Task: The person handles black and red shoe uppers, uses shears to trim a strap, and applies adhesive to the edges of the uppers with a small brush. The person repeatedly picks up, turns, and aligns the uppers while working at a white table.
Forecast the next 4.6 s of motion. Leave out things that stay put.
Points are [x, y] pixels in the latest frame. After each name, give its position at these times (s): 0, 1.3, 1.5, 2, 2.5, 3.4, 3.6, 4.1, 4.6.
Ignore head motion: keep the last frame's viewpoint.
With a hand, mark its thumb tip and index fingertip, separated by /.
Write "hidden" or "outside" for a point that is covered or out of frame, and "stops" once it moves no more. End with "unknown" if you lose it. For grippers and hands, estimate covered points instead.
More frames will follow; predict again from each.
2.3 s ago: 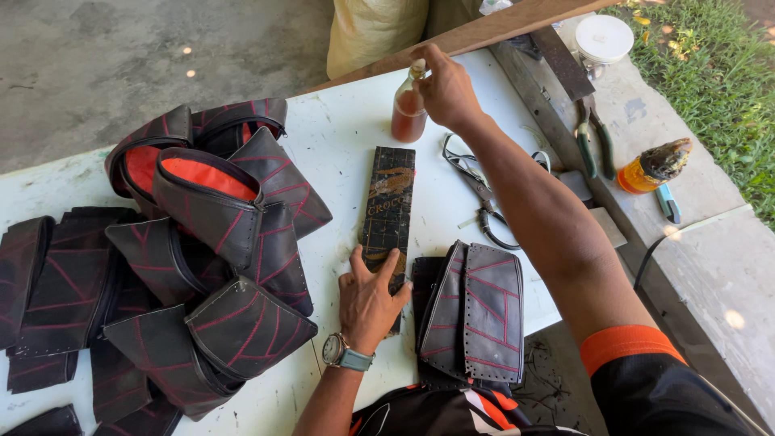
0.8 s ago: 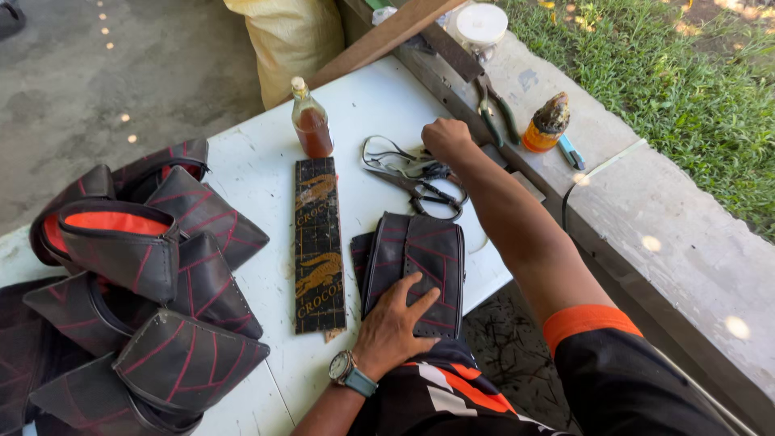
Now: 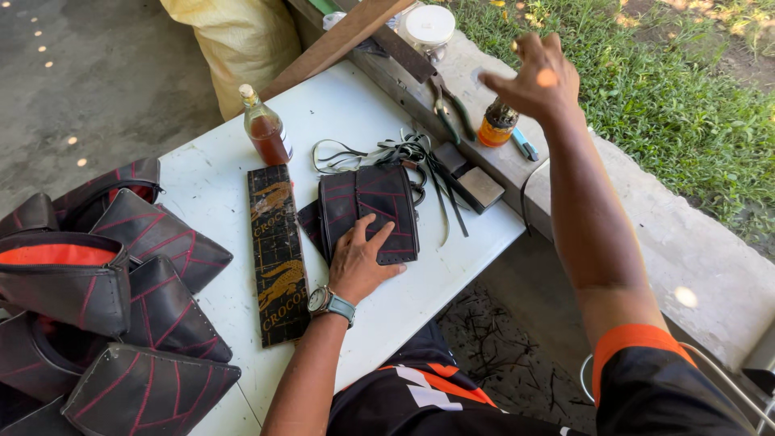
black board with gold crocodile print: [277, 254] [277, 254] [277, 254] [277, 254] [277, 254] [255, 254] [254, 251] stops
stack of black red-lined leather panels: [386, 212] [369, 207] stops
fanned stack of black red-lined leather panels: [333, 214] [317, 228] stops
small glue jar: [494, 131] [409, 286] [408, 314] [392, 287] stops
dark glue-crusted conical lid: [501, 111] [417, 272] [453, 264] [429, 212] [421, 213] stops
wooden glue applicator stick: hidden [416, 251] [421, 231] [430, 195] hidden hidden [427, 188] [442, 183] [436, 185]
left hand: [400, 271]/[389, 225] [428, 321]/[430, 279] [410, 341]/[429, 311] [414, 315]/[394, 270] [375, 321]/[319, 257] [310, 321]/[262, 290] [309, 321]/[262, 290] [307, 323]/[262, 292] [304, 326]/[272, 294]
right hand: [484, 82]/[517, 51] [413, 309]/[404, 269] [456, 307]/[427, 262] [422, 233]/[431, 197] [413, 244]/[425, 178] [424, 237]/[425, 171] [417, 199]/[415, 180] [427, 198]/[425, 189] [429, 188]/[422, 194]

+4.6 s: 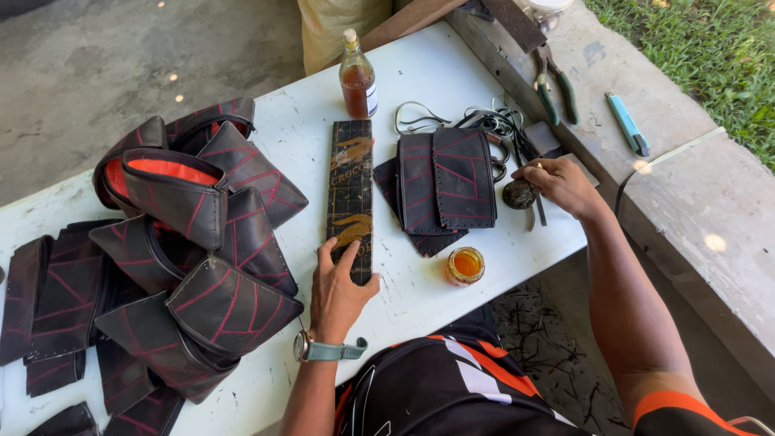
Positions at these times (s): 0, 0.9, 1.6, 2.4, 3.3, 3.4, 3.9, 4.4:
stack of black red-lined leather panels: [464, 178] [464, 178] [465, 146] [352, 283] [322, 268] [326, 267] [348, 298] [375, 295]
small glue jar: [465, 266] [465, 266] [465, 266] [440, 272] [394, 240] stops
wooden glue applicator stick: [535, 170] [551, 163] [583, 164] [465, 267] [450, 208] [467, 201] [443, 194] [392, 241]
left hand: [378, 279]/[354, 244] [438, 278]/[416, 227] [498, 194]/[497, 194] [324, 298]/[315, 284] [347, 292]/[340, 273] [346, 292]/[341, 274] [356, 313]/[344, 283] [348, 296]/[349, 260]
right hand: [527, 171]/[516, 176] [540, 172]/[535, 155] [594, 135]/[588, 152] [440, 296]/[431, 254] [444, 228]/[438, 204] [468, 207]/[454, 204] [478, 211]/[458, 206] [397, 286]/[400, 251]

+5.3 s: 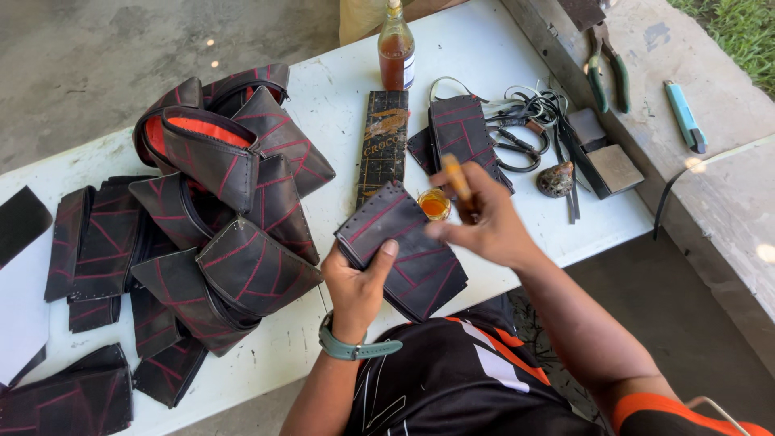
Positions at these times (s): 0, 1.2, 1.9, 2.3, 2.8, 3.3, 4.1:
stack of black red-lined leather panels: [403, 252] [421, 258] [425, 262] [424, 276] [428, 268] [331, 270] [359, 288]
wooden glue applicator stick: [459, 185] [437, 229] [442, 199] [461, 209] [470, 191] [439, 196] [450, 191]
left hand: [391, 243]/[384, 222] [418, 241]/[412, 228] [413, 246]/[410, 226] [404, 237]/[387, 216] [417, 278]/[401, 228] [319, 274]/[312, 254] [342, 277]/[339, 259]
right hand: [433, 234]/[441, 188] [408, 231]/[418, 226] [419, 216]/[427, 189] [423, 222]/[416, 227] [435, 209]/[432, 198] [450, 190]/[443, 180] [458, 184]/[466, 173]

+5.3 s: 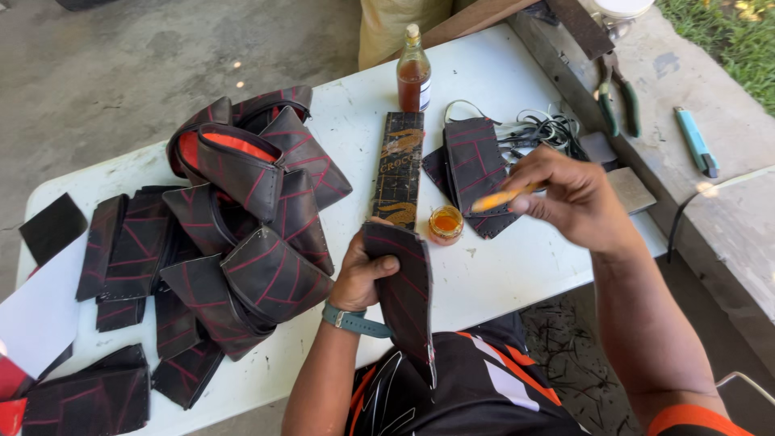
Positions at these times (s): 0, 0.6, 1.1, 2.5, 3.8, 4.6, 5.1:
stack of black red-lined leather panels: [403, 291] [405, 297] [406, 286] [410, 303] [412, 288] [401, 253] [398, 247]
wooden glue applicator stick: [504, 197] [464, 238] [471, 257] [466, 266] [484, 275] [481, 204] [451, 227]
left hand: [396, 263]/[395, 236] [400, 273]/[398, 249] [406, 279]/[402, 259] [405, 290]/[405, 270] [409, 289]/[407, 273] [398, 250]/[384, 244] [397, 246]/[383, 240]
right hand: [513, 209]/[508, 194] [493, 234]/[489, 226] [503, 250]/[492, 241] [493, 254]/[496, 250] [531, 261]/[504, 255] [520, 232]/[507, 207] [478, 258]/[463, 234]

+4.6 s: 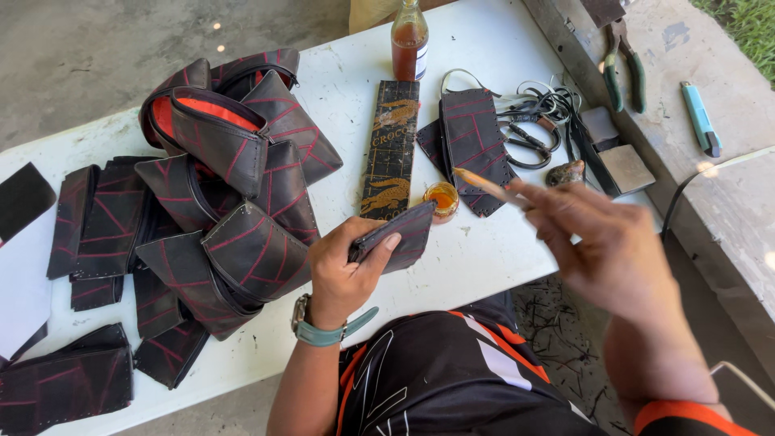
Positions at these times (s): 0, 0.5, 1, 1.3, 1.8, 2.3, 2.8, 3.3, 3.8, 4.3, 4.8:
stack of black red-lined leather panels: [398, 237] [396, 231] [393, 231] [384, 234] [375, 243] [382, 244] [387, 244] [378, 249] [356, 236] [364, 218] [372, 213]
wooden glue applicator stick: [487, 187] [453, 210] [449, 206] [496, 195] [484, 195] [471, 196] [445, 218] [465, 193] [460, 186] [516, 201] [463, 234]
left hand: [395, 234]/[380, 227] [395, 230]/[380, 223] [392, 232]/[378, 226] [384, 235]/[370, 229] [375, 246]/[361, 238] [380, 243]/[363, 236] [385, 240]/[369, 234] [379, 253]/[366, 246] [384, 261]/[375, 238] [373, 228]/[371, 207] [377, 226]/[379, 204]
right hand: [529, 217]/[516, 190] [482, 244]/[466, 218] [489, 241]/[470, 217] [514, 208]/[509, 196] [450, 188]/[452, 195] [505, 220]/[506, 204] [474, 245]/[471, 237] [489, 210]/[491, 204] [477, 190]/[480, 187] [533, 214]/[530, 197] [501, 242]/[498, 233]

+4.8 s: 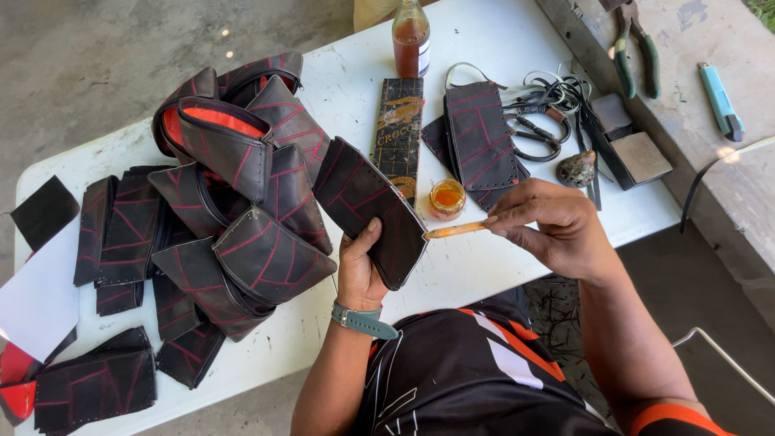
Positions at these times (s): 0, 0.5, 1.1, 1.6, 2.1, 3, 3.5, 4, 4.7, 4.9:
stack of black red-lined leather panels: [371, 211] [356, 206] [350, 215] [358, 205] [365, 203] [351, 194] [359, 202] [360, 203] [349, 199] [352, 201]
wooden glue applicator stick: [459, 229] [463, 238] [454, 187] [485, 197] [455, 232] [461, 253] [454, 250] [445, 247] [459, 256] [462, 267]
left hand: [376, 223]/[377, 201] [370, 224]/[362, 198] [360, 245]/[354, 213] [368, 233]/[362, 203] [379, 227]/[374, 202] [378, 226]/[369, 201] [378, 232]/[373, 205] stops
right hand: [498, 236]/[494, 227] [498, 245]/[485, 230] [461, 184]/[456, 185] [507, 195]/[503, 189] [486, 239]/[485, 231] [498, 254]/[484, 247] [484, 252]/[477, 241] [478, 246]/[478, 241] [491, 258]/[481, 247] [493, 262]/[484, 260]

